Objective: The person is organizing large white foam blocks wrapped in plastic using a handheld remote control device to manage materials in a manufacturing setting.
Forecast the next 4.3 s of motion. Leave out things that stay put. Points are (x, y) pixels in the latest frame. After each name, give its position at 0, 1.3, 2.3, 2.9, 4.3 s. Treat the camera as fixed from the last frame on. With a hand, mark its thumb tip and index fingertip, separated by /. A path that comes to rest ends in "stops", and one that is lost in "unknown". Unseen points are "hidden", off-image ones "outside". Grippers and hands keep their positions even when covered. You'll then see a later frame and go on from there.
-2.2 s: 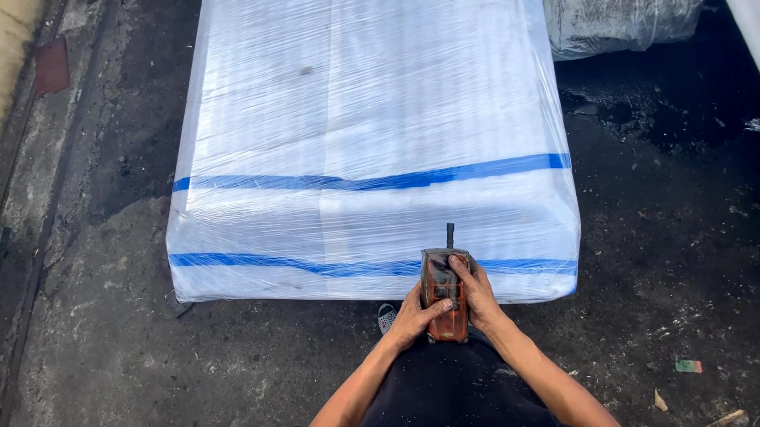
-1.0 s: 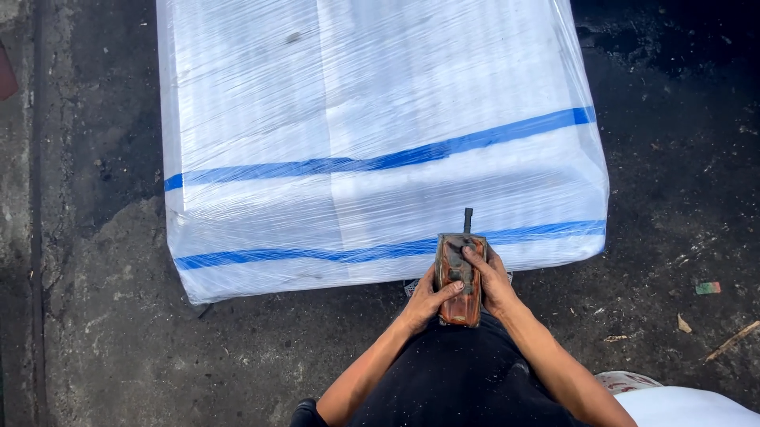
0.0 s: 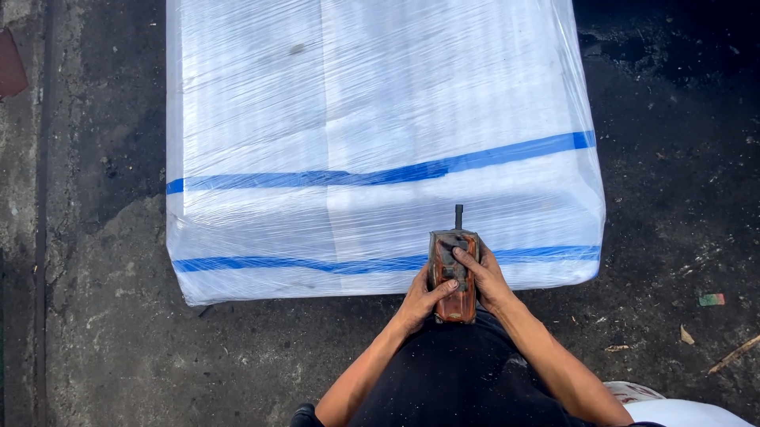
right hand: (457, 250)/(457, 237) (455, 245)/(453, 231) (452, 246)/(451, 231) (449, 248)/(449, 231) (457, 235)/(449, 232)

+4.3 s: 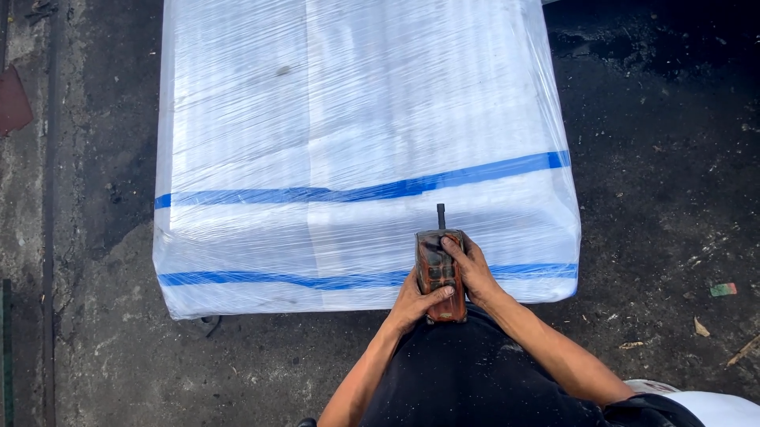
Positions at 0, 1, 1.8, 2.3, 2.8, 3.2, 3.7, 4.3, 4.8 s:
orange remote control with antenna: (442, 276) (443, 276) (442, 276) (446, 276) (445, 277) (445, 276) (458, 278) (415, 319) (343, 359)
left hand: (450, 291)/(438, 262) (451, 291)/(437, 257) (450, 290)/(439, 259) (450, 289)/(442, 262) (446, 283)/(441, 262) (447, 283)/(442, 262) (459, 283)/(455, 264) (411, 320)/(418, 300) (342, 329)/(352, 326)
right hand: (446, 241)/(439, 239) (444, 243)/(439, 238) (444, 244)/(438, 240) (448, 243)/(442, 239) (447, 244)/(443, 240) (448, 245)/(443, 240) (465, 246)/(459, 240) (423, 293)/(424, 281) (422, 314)/(425, 303)

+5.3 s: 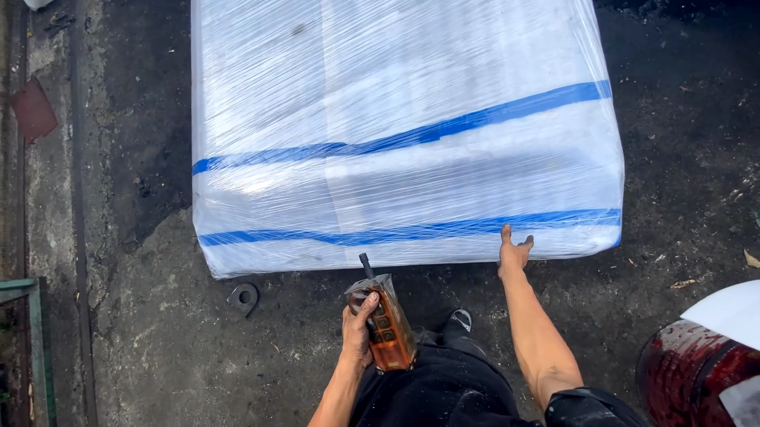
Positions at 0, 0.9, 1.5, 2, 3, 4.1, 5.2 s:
orange remote control with antenna: (384, 323) (348, 272) (320, 212) (313, 199) (315, 209) (314, 219) (301, 228)
large wrapped white foam block with blue tape: (401, 114) (422, 89) (402, 102) (414, 96) (410, 107) (406, 82) (407, 81)
left hand: (374, 295)/(380, 295) (337, 256)/(334, 253) (314, 209)/(315, 202) (307, 203)/(315, 198) (299, 200)/(310, 199) (302, 207)/(313, 206) (293, 214)/(303, 217)
right hand: (504, 224)/(534, 235) (490, 191)/(514, 215) (496, 203)/(515, 226) (554, 212)/(576, 209) (556, 178)/(577, 198) (476, 146)/(503, 142) (498, 119)/(522, 115)

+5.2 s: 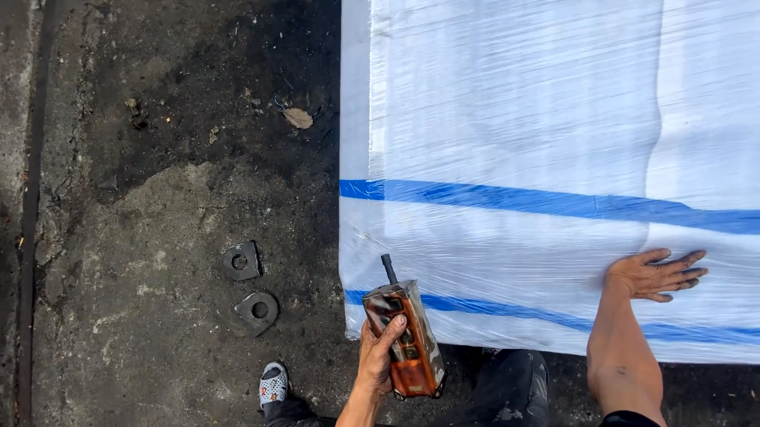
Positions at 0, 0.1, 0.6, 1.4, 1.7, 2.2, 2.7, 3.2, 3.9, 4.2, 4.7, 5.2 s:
orange remote control with antenna: (405, 339) (405, 347) (402, 361) (376, 395) (371, 401) outside outside outside outside outside outside outside
large wrapped white foam block with blue tape: (582, 160) (585, 165) (580, 187) (618, 188) (611, 190) outside stops
left hand: (404, 322)/(402, 312) (404, 325)/(403, 313) (406, 335)/(409, 318) (372, 374)/(370, 347) (365, 391)/(368, 363) outside/(376, 399) outside/(363, 417) outside/(356, 418) outside/(354, 411) outside/(356, 409) outside/(361, 422) outside/(363, 423)
right hand: (671, 260)/(704, 267) (669, 258)/(702, 266) (688, 249)/(727, 252) (684, 258)/(723, 263) (672, 271)/(713, 276) (450, 391)/(425, 360) (393, 423)/(396, 377) (381, 422)/(385, 375) outside/(364, 386) outside/(356, 404) outside/(367, 408) outside/(368, 405)

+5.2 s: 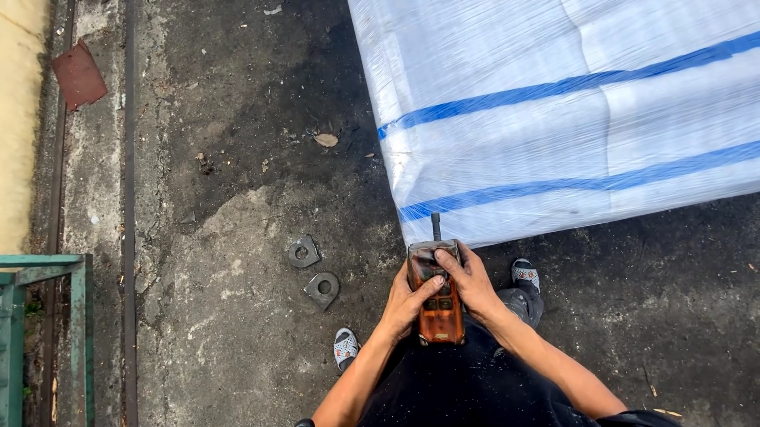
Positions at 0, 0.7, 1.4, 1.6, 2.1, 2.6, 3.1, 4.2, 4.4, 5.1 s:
left hand: (440, 280)/(434, 259) (437, 282)/(432, 263) (433, 282)/(429, 261) (432, 283)/(429, 262) (431, 285)/(426, 264) (432, 287)/(430, 269) (439, 293)/(436, 277) (436, 298)/(433, 284) stops

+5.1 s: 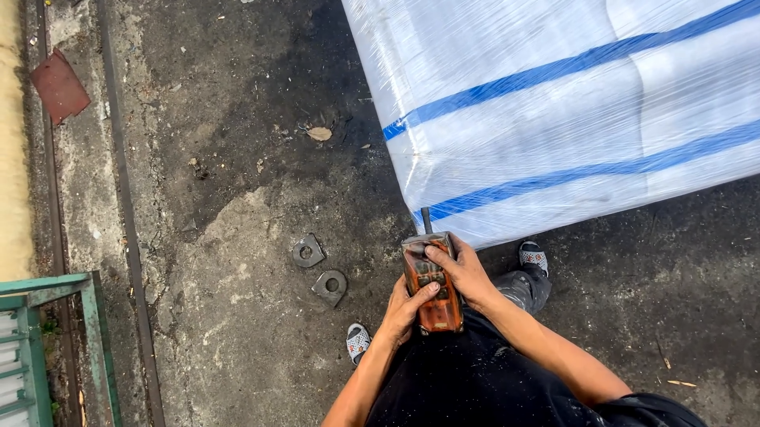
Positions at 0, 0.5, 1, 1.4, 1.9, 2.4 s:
orange remote control with antenna: (433, 283) (431, 287) (431, 286) (430, 286) (430, 284) (416, 272)
left hand: (434, 285)/(429, 268) (433, 288)/(429, 270) (432, 288)/(428, 271) (431, 288)/(427, 272) (427, 278)/(426, 263) (411, 246)/(414, 240)
right hand: (430, 250)/(427, 244) (429, 253)/(425, 246) (427, 252)/(423, 247) (426, 253)/(423, 245) (427, 250)/(424, 244) (458, 199)/(442, 185)

